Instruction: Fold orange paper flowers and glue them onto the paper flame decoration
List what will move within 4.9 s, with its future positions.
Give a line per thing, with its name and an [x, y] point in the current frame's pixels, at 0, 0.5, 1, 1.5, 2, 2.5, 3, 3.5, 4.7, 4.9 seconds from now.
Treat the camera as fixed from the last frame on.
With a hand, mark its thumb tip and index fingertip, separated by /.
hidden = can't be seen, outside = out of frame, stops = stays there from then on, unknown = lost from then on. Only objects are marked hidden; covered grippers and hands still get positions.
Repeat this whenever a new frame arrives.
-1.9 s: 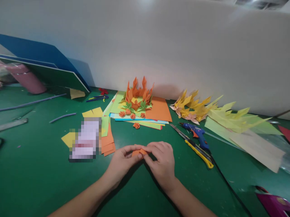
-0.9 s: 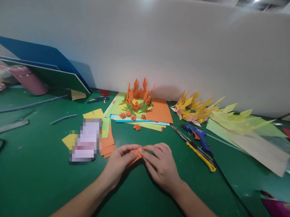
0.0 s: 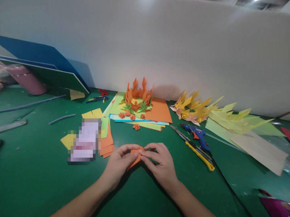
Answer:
small folded orange paper: [136, 156] [142, 157] [143, 159] [144, 157] [146, 163] [140, 151] [139, 149] stops
left hand: [142, 153]/[139, 148] [146, 158]/[141, 152] [147, 158]/[141, 152] [147, 158]/[141, 156] [148, 159]/[142, 159] [140, 149]/[131, 149] [138, 149]/[133, 147] [138, 149]/[133, 146] [140, 155]/[140, 150] [140, 154]/[141, 151]
right hand: [143, 155]/[139, 154] [146, 152]/[146, 157] [148, 150]/[146, 147] [145, 154]/[147, 158] [150, 149]/[153, 161] [144, 157]/[147, 156] [145, 155]/[147, 152] [146, 155]/[147, 157] [142, 156]/[141, 158] [141, 154]/[141, 157]

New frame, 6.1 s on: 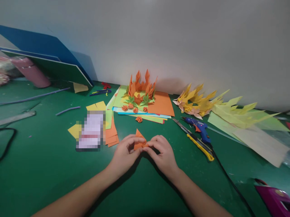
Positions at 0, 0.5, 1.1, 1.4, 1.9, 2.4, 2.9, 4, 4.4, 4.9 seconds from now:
left hand: [144, 148]/[145, 143] [145, 145]/[144, 144] [144, 145]/[135, 140] [145, 144]/[136, 142] [146, 146]/[137, 142] [150, 150]/[140, 137] [147, 147]/[142, 145] [146, 146]/[136, 143] [145, 145]/[134, 138] [141, 145]/[145, 142]
right hand: [144, 146]/[144, 149] [142, 148]/[143, 151] [147, 145]/[148, 150] [145, 145]/[148, 150] [146, 146]/[147, 149] [148, 144]/[149, 148] [147, 144]/[147, 147] [145, 149]/[153, 156] [146, 146]/[147, 156] [152, 144]/[146, 143]

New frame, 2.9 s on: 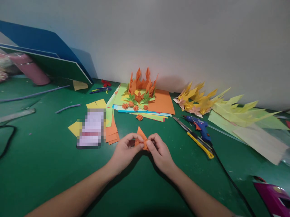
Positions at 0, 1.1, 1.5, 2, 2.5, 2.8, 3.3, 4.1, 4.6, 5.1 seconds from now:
small folded orange paper: [141, 138] [144, 139] [141, 139] [145, 141] [147, 140] [146, 140] [144, 140] [146, 148] [142, 151] [142, 152]
left hand: [147, 144]/[142, 142] [146, 143]/[137, 141] [145, 142]/[134, 136] [142, 142]/[145, 139] [145, 142]/[141, 140] [146, 142]/[143, 139] [147, 143]/[140, 134] [149, 143]/[144, 145] [148, 143]/[147, 142] [147, 141]/[145, 144]
right hand: [148, 142]/[148, 145] [146, 146]/[153, 153] [146, 144]/[148, 153] [152, 142]/[147, 140] [148, 146]/[145, 136] [151, 143]/[147, 136] [153, 143]/[148, 137] [152, 145]/[148, 146] stops

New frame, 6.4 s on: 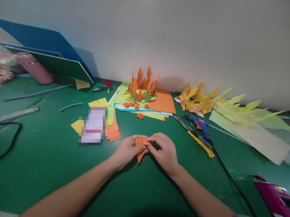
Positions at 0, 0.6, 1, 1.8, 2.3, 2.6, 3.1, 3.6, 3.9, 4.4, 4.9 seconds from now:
small folded orange paper: [142, 147] [140, 145] [140, 146] [142, 145] [143, 147] [142, 142] [144, 149] [144, 145] [144, 143] [142, 138] [141, 135]
left hand: [152, 146]/[148, 138] [150, 143]/[145, 135] [149, 142]/[145, 135] [149, 141]/[145, 135] [151, 144]/[144, 141] [149, 142]/[146, 145] [150, 145]/[146, 143] [147, 140]/[143, 140] [145, 137]/[138, 135] [143, 134]/[140, 133] [144, 139]/[140, 130]
right hand: [148, 141]/[146, 143] [149, 142]/[142, 140] [147, 142]/[143, 141] [148, 141]/[147, 137] [148, 142]/[150, 146] [149, 140]/[150, 143] [149, 139]/[151, 144] [148, 140]/[148, 145] [149, 139]/[150, 139] [144, 147]/[148, 146] [147, 142]/[148, 144]

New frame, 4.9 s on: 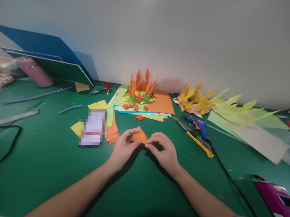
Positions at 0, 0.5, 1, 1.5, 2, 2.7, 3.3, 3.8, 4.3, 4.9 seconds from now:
small folded orange paper: [140, 136] [140, 137] [140, 138] [141, 139] stops
left hand: [143, 141]/[139, 132] [144, 142]/[141, 133] [145, 144]/[142, 134] [145, 146]/[144, 137] [143, 146]/[146, 138] [149, 147]/[145, 136] [148, 144]/[144, 137] [148, 144]/[143, 136] [144, 145]/[145, 138] [145, 143]/[146, 138]
right hand: [146, 143]/[147, 145] [145, 143]/[145, 146] [145, 143]/[145, 146] [146, 143]/[144, 147] [146, 143]/[145, 147] [147, 142]/[146, 146] [145, 144]/[146, 148] [146, 144]/[146, 147] [145, 146]/[145, 147] [144, 146]/[143, 149]

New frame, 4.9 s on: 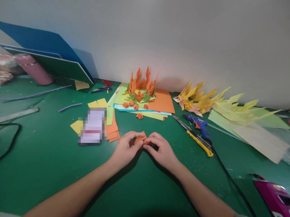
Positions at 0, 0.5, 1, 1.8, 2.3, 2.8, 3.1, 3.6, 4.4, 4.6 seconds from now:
left hand: [145, 142]/[146, 137] [147, 140]/[144, 137] [146, 142]/[145, 139] [146, 144]/[140, 128] [145, 139]/[138, 129] [145, 141]/[139, 133] [146, 142]/[140, 133] [147, 143]/[143, 139] [147, 143]/[141, 138] [146, 143]/[139, 138]
right hand: [144, 145]/[143, 147] [145, 142]/[148, 144] [144, 142]/[148, 145] [146, 139]/[151, 143] [145, 141]/[150, 143] [150, 140]/[147, 140] [148, 140]/[147, 142] [147, 141]/[147, 145] [146, 142]/[150, 139] [144, 145]/[150, 137]

